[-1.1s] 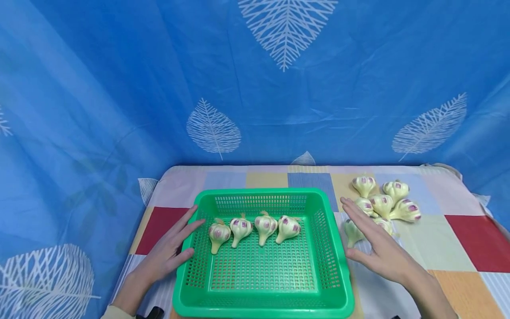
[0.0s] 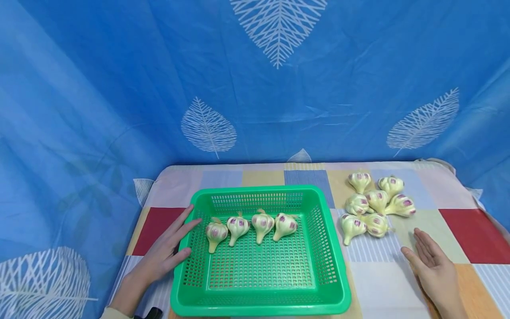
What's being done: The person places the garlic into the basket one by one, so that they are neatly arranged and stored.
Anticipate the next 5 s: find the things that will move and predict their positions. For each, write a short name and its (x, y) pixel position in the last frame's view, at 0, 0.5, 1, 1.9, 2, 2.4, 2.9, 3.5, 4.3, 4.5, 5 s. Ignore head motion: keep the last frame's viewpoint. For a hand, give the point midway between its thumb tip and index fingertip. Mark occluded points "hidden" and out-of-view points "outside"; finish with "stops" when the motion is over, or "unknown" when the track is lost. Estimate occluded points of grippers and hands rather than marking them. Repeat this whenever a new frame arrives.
white garlic bulb with purple marks: (402, 206) (402, 206) (401, 204) (410, 196) (407, 193) (386, 187) (342, 185) (290, 204) (229, 245) (221, 257) (215, 255)
right hand: (415, 239) (418, 211) (406, 201) (414, 194) (412, 192) (390, 186) (342, 184) (286, 205) (223, 249) (219, 266) (212, 264)

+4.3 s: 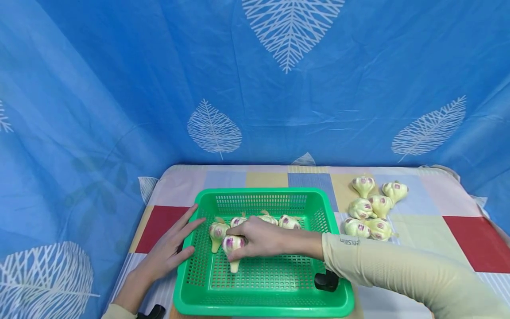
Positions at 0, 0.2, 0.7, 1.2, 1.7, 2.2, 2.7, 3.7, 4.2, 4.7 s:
white garlic bulb with purple marks: (233, 246) (225, 258) (219, 256) (215, 253) (217, 251) (221, 252) stops
right hand: (227, 250) (223, 267) (216, 264) (215, 254) (219, 251) (219, 239) (252, 238) (366, 237) (401, 249) (391, 234)

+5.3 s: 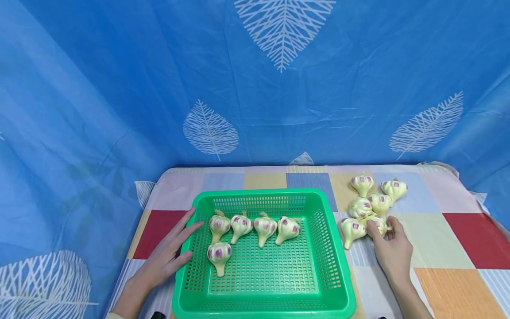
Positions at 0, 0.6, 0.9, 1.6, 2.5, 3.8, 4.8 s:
white garlic bulb with purple marks: (377, 225) (382, 231) (392, 235) (388, 222) (315, 220) (243, 253) (239, 254)
right hand: (385, 220) (384, 224) (397, 230) (392, 217) (312, 216) (238, 260) (236, 262)

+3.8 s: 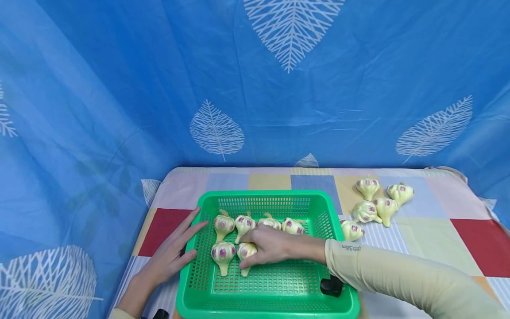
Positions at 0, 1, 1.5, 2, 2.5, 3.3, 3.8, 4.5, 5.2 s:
right hand: (242, 260) (240, 262) (239, 250) (253, 236) (292, 223) (372, 243) (370, 244) (349, 225) (351, 227)

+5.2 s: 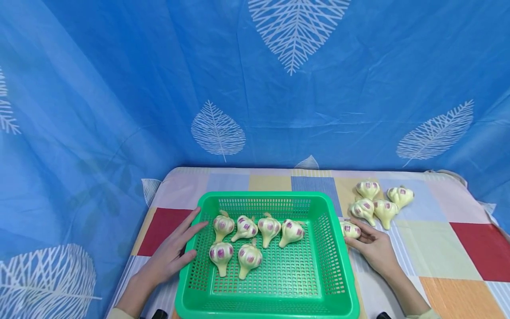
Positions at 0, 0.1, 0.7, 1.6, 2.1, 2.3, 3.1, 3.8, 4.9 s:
white garlic bulb with purple marks: (350, 231) (350, 231) (365, 230) (332, 229) (301, 237) (291, 241) (272, 253) (269, 252) (277, 248)
right hand: (350, 229) (350, 229) (369, 227) (332, 227) (299, 240) (287, 246) (271, 260) (264, 248) (283, 237)

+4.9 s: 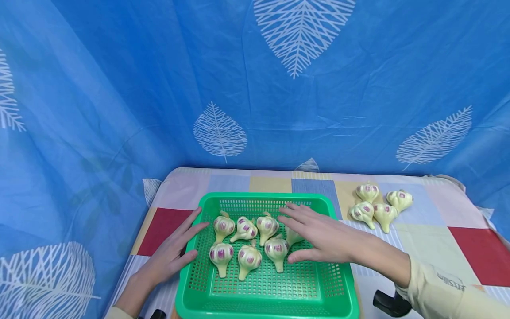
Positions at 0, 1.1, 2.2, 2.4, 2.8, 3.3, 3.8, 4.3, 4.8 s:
white garlic bulb with purple marks: (400, 199) (400, 199) (400, 197) (400, 197) (400, 198) (410, 190) (384, 187) (350, 204) (319, 230)
right hand: (283, 239) (404, 238) (407, 194) (401, 192) (397, 199) (407, 189) (383, 186) (344, 206) (312, 237)

